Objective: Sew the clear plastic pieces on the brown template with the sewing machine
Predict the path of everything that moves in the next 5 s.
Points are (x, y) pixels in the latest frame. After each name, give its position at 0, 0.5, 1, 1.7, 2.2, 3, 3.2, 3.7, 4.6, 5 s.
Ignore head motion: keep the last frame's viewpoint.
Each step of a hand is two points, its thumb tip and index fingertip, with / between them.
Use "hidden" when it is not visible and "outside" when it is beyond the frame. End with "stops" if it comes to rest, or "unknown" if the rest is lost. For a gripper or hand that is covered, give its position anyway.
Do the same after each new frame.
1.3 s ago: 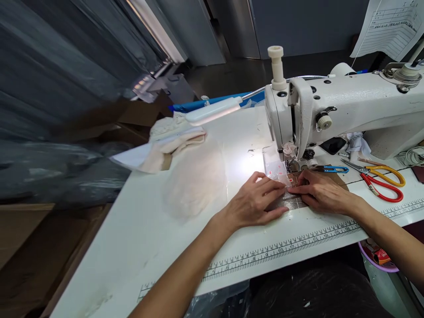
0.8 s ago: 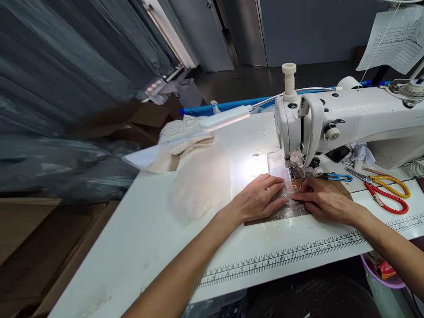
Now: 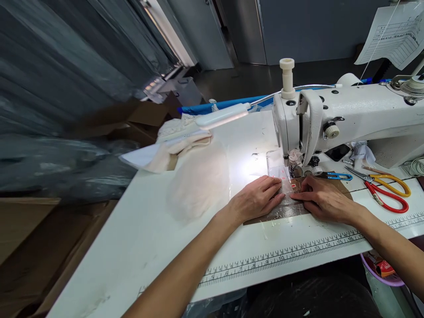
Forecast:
left hand: (282, 194)/(284, 190) (285, 194)/(286, 186) (286, 186)/(287, 176) (288, 186)/(288, 175) (288, 186)/(288, 175) (282, 189)/(285, 189) (286, 197)/(288, 198) (285, 193)/(285, 199) (286, 195)/(289, 199) (285, 194)/(285, 199)
right hand: (304, 199)/(289, 198) (304, 199)/(289, 198) (301, 192)/(289, 189) stops

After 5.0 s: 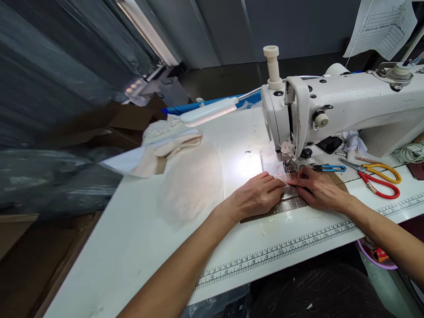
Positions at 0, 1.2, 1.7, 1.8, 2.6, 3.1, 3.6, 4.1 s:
sheer translucent fabric piece: (277, 174) (276, 168) (274, 166) (274, 166) (272, 162) (270, 157) (268, 157) (266, 158)
left hand: (280, 189)/(281, 194) (280, 199)/(282, 196) (279, 195)/(284, 188) (279, 195)/(285, 187) (280, 191)/(284, 178) (283, 189)/(282, 173) (280, 179)/(281, 166) (276, 176)/(276, 166)
right hand: (297, 187)/(284, 184) (297, 186)/(285, 182) (296, 184)/(286, 178) (295, 185)/(285, 178) (294, 181)/(288, 176) (298, 167)/(299, 174) (304, 170)/(299, 173) (303, 169)/(302, 176)

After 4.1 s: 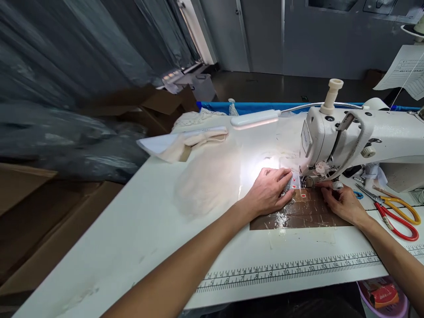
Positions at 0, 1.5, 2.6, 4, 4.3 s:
sheer translucent fabric piece: (288, 170) (278, 172) (284, 186) (286, 201) (283, 200)
left hand: (294, 189)/(294, 179) (277, 181)/(272, 173) (283, 182)/(288, 172) (275, 162)/(276, 164) (277, 168)/(269, 171)
right hand: (322, 188)/(319, 195) (320, 199)/(310, 192) (319, 197)/(309, 193) (331, 190)/(321, 188) (303, 222)/(291, 212)

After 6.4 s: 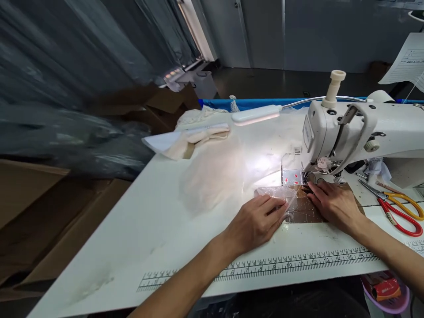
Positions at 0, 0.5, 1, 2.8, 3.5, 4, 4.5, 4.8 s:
sheer translucent fabric piece: (278, 198) (283, 210) (282, 210) (286, 194) (288, 195) (284, 189) (284, 186) (287, 193)
left hand: (284, 212)/(289, 208) (296, 240)/(303, 237) (294, 241)/(300, 239) (305, 181)/(301, 181) (298, 176)/(294, 184) (287, 165)/(289, 170) (277, 165)/(280, 168) (286, 189)/(289, 183)
right hand: (310, 192)/(307, 183) (302, 190)/(311, 207) (294, 198)/(310, 211) unknown

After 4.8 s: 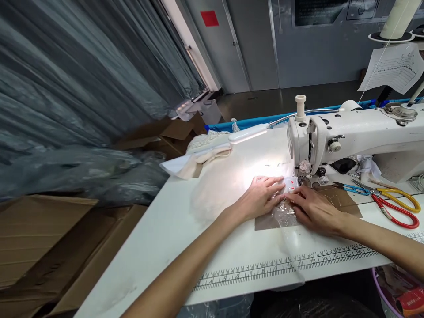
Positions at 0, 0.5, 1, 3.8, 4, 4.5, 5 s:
sheer translucent fabric piece: (284, 199) (289, 185) (287, 186) (293, 198) (294, 199) (290, 195) (290, 194)
left hand: (282, 195)/(286, 189) (294, 189)/(296, 184) (291, 183)/(293, 185) (308, 209)/(303, 200) (296, 200)/(298, 202) (292, 197)/(289, 189) (292, 197)/(290, 189)
right hand: (294, 207)/(284, 199) (309, 202)/(301, 196) (305, 198)/(299, 191) (355, 228)/(339, 220) (311, 205)/(302, 195) (298, 199)/(298, 198) (298, 196)/(300, 197)

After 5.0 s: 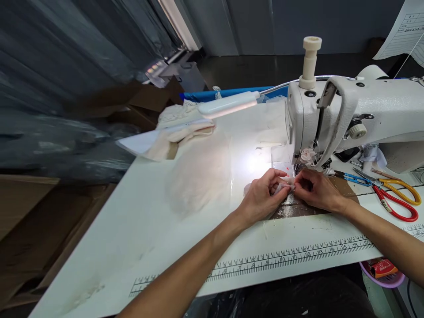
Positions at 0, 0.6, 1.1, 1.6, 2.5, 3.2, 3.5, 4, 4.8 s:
sheer translucent fabric piece: (286, 184) (289, 188) (287, 200) (289, 191) (300, 198) (293, 196) (292, 193) (286, 191) (283, 189)
left hand: (288, 188)/(286, 178) (290, 191)/(290, 180) (289, 195)/(290, 201) (288, 193)/(282, 194) (298, 194)/(300, 193) (293, 183)/(293, 178) (301, 200)/(299, 200) (301, 202)/(300, 203) (323, 245)/(307, 234)
right hand: (294, 186)/(297, 188) (297, 184)/(302, 184) (298, 198)/(299, 196) (301, 202)/(305, 210) (322, 194)/(320, 196) (308, 197)/(311, 204) (307, 186)/(305, 191) outside (305, 193)/(291, 188)

